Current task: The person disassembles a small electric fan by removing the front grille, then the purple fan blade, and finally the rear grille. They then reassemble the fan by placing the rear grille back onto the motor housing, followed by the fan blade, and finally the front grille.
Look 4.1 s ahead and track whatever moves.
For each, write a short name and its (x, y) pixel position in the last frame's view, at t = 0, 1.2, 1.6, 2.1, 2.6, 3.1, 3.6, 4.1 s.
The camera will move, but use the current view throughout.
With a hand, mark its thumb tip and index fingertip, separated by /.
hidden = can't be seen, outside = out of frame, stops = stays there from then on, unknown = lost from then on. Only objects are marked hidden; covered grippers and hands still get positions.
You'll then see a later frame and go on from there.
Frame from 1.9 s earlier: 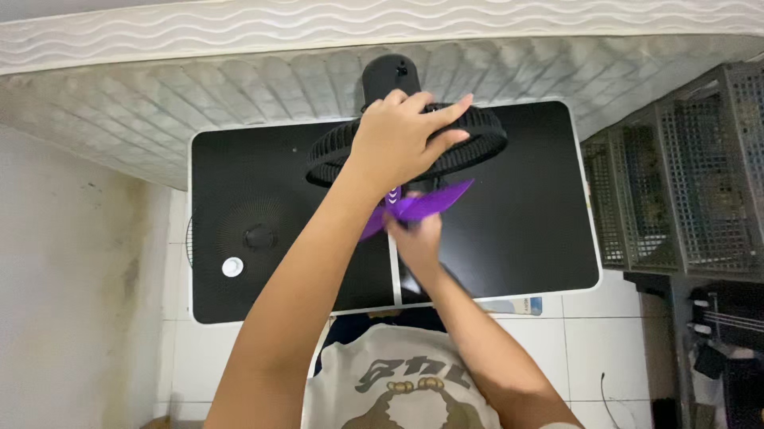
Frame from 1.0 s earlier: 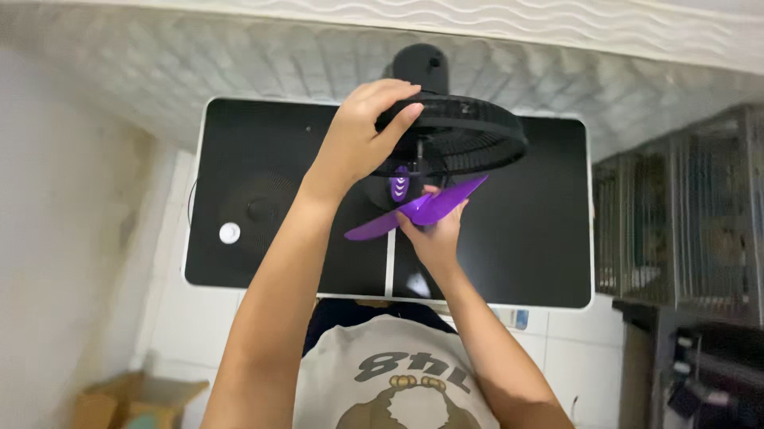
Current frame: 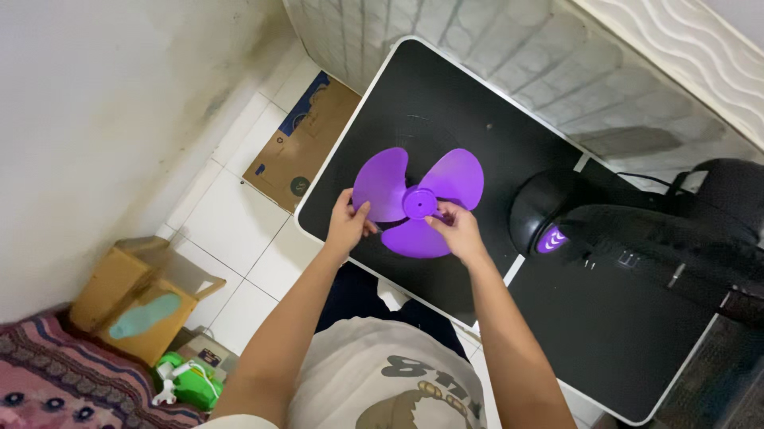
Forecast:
purple three-blade fan propeller: (419, 204) (414, 178) (428, 178) (419, 178) stops
black plastic rear grille: (680, 256) (680, 256) (680, 256) (680, 256) (690, 242) (692, 240) (694, 238) (699, 241)
black wire front grille: (403, 197) (401, 189) (429, 199) stops
left hand: (368, 202)/(365, 193) (355, 192)/(343, 166) (429, 189)/(419, 160) (640, 244)/(661, 191) (667, 227)/(694, 197) (674, 224)/(699, 194) (684, 226)/(701, 191) (697, 230)/(710, 194)
right hand: (426, 220)/(426, 207) (444, 199)/(454, 192) (528, 231)/(534, 229) (656, 274)/(664, 273) (629, 217)/(636, 226) (640, 214)/(679, 222) (651, 220)/(626, 218) (654, 224)/(645, 226)

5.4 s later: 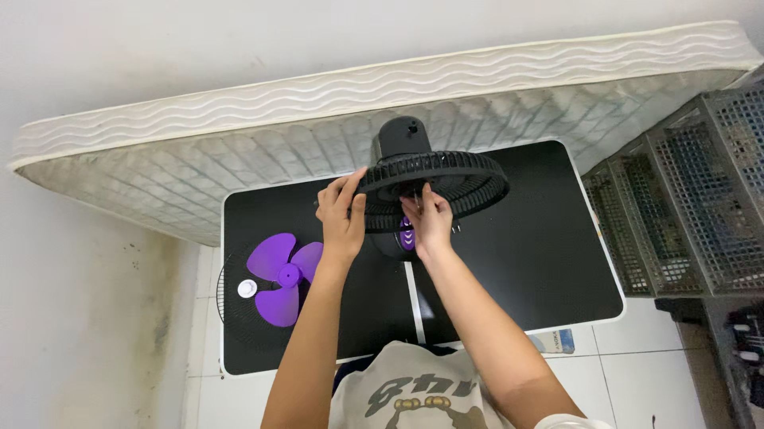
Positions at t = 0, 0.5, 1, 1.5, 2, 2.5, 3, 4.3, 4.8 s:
small black retaining nut: (413, 189) (413, 187) (411, 187) (412, 186) (412, 187) (413, 186) (413, 186) (412, 185) (413, 205)
right hand: (425, 190)/(424, 197) (434, 186)/(421, 192) (430, 184)/(420, 189) (450, 186)/(434, 191) (452, 192)/(441, 192) (443, 183)/(443, 188) (432, 183)/(437, 186) (431, 180)/(416, 190) (430, 205)/(423, 205)

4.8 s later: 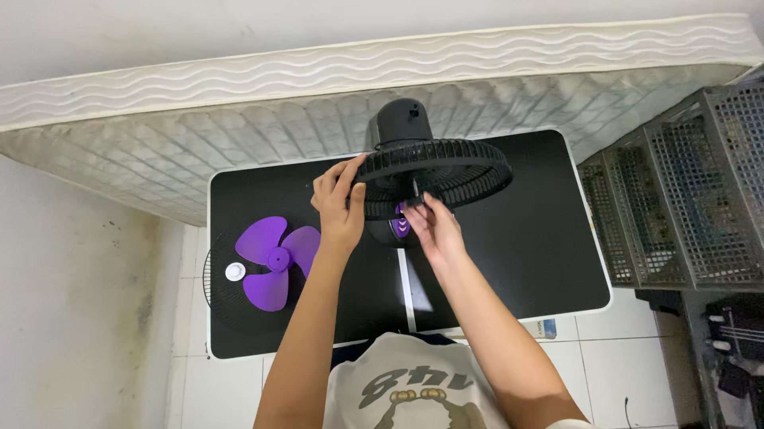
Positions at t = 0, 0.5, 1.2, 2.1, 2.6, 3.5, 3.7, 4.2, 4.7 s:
black plastic rear grille: (421, 176) (427, 192) (427, 192) (427, 192) (427, 192) (408, 187) (408, 189) (413, 207) (414, 240)
small black retaining nut: (414, 201) (396, 237) (245, 299) (240, 321) (232, 321) (167, 321) stops
black wire front grille: (267, 271) (267, 271) (275, 287) (271, 290) (256, 279) stops
left hand: (363, 183)/(361, 159) (353, 200)/(341, 169) (249, 340)/(237, 343) (252, 333)/(249, 332) (233, 292)/(224, 281) (347, 206)/(335, 182) (344, 204)/(337, 183) (332, 229)/(340, 202) (337, 256)/(338, 242)
right hand: (429, 198)/(421, 198) (419, 231)/(420, 227) (311, 297)/(311, 275) (317, 323)/(312, 307) (378, 279)/(378, 273) (487, 182)/(483, 151) (485, 171)/(475, 155) (499, 193)/(482, 172) (487, 208)/(487, 191)

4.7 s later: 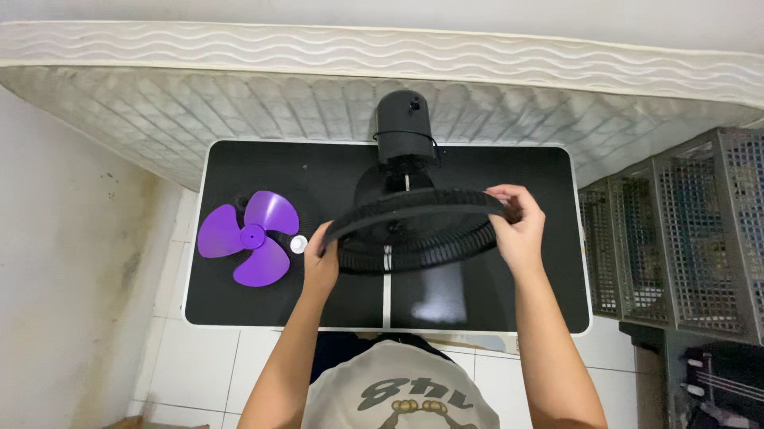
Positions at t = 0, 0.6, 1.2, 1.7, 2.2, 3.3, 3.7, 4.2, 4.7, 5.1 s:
black plastic rear grille: (414, 229) (423, 251) (515, 287) (519, 264) (518, 267) stops
black fan motor housing and base: (405, 127) (405, 127) (405, 127) (405, 127) (394, 146) (374, 197) (378, 202) (369, 221) (378, 221) (382, 224)
black power cord with plug: hidden (421, 153) (421, 153) (421, 153) (421, 153) (406, 195) (403, 151) (410, 117) (448, 139) (442, 151)
left hand: (336, 235)/(339, 221) (340, 267)/(340, 249) (366, 266)/(371, 262) (382, 218)/(370, 209) (423, 170)/(374, 139) (402, 227)/(345, 199) (402, 236)/(356, 202) (384, 257)/(342, 225) (395, 257)/(353, 226) (408, 261)/(361, 231)
right hand: (489, 209)/(492, 192) (512, 246)/(501, 242) (576, 332)/(561, 328) (566, 304)/(556, 304) (561, 301)/(554, 305) (412, 210)/(409, 205) (409, 158)/(408, 163) (412, 122)/(414, 125) (457, 151)/(454, 157) (466, 185)/(466, 185)

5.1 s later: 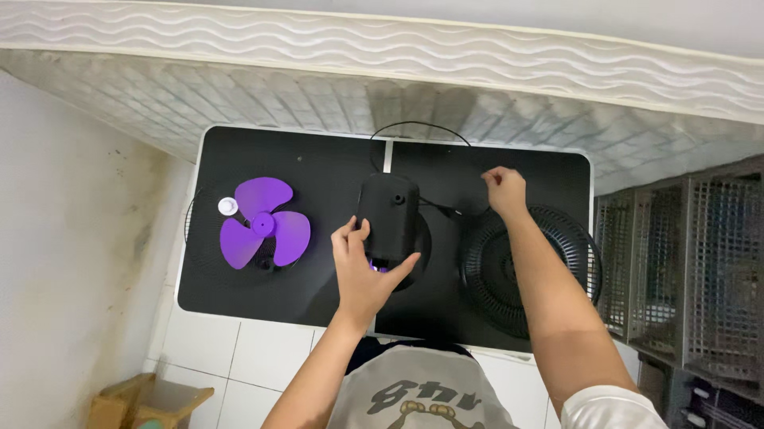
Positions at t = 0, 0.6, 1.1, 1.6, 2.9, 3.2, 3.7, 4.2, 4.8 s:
black plastic rear grille: (529, 272) (529, 272) (529, 272) (544, 256) (497, 324) (400, 300) (383, 295) (374, 271) (376, 264)
black fan motor housing and base: (388, 218) (395, 227) (392, 192) stops
black power cord with plug: (463, 138) (463, 155) (476, 156) stops
left hand: (414, 258)/(366, 223) (418, 268)/(367, 226) (454, 288)/(445, 274) (456, 288)/(448, 284) (407, 309)/(400, 282) (317, 277)/(313, 258) (313, 256)/(318, 241) (305, 234)/(305, 218) (307, 228)/(310, 213)
right hand: (487, 176)/(486, 176) (487, 217)/(489, 201) (537, 249)/(542, 237) (575, 298)/(592, 294) (584, 317)/(555, 305) (507, 288)/(497, 275) (476, 276)/(480, 271) (465, 256)/(471, 244) (467, 253)/(473, 242)

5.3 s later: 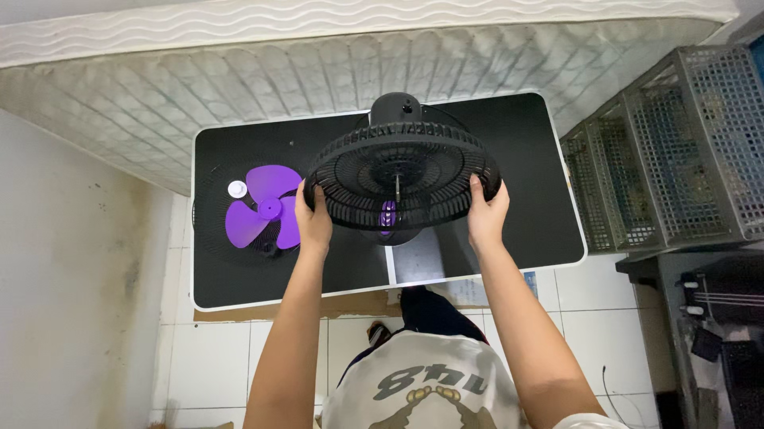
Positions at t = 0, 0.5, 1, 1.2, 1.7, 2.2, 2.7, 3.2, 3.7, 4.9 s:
black plastic rear grille: (401, 176) (403, 170) (404, 170) (408, 167) (413, 166) (413, 159) (410, 156) (415, 155) (412, 147) (412, 166)
left hand: (318, 186)/(314, 175) (320, 181)/(318, 170) (322, 180)/(317, 171) (324, 177)/(320, 167) (390, 205)/(374, 198) (395, 172)/(399, 155) (392, 169)/(399, 150) (412, 184)/(397, 175) (412, 184)/(403, 187) (394, 88)/(406, 95)
right hand: (474, 176)/(476, 168) (475, 172)/(478, 164) (479, 168)/(478, 165) (478, 169)/(480, 164) (484, 165)/(487, 162) (481, 155)/(485, 147) (463, 147)/(474, 115) (476, 128)/(482, 121) (475, 118)/(480, 109) (485, 143)/(479, 130)

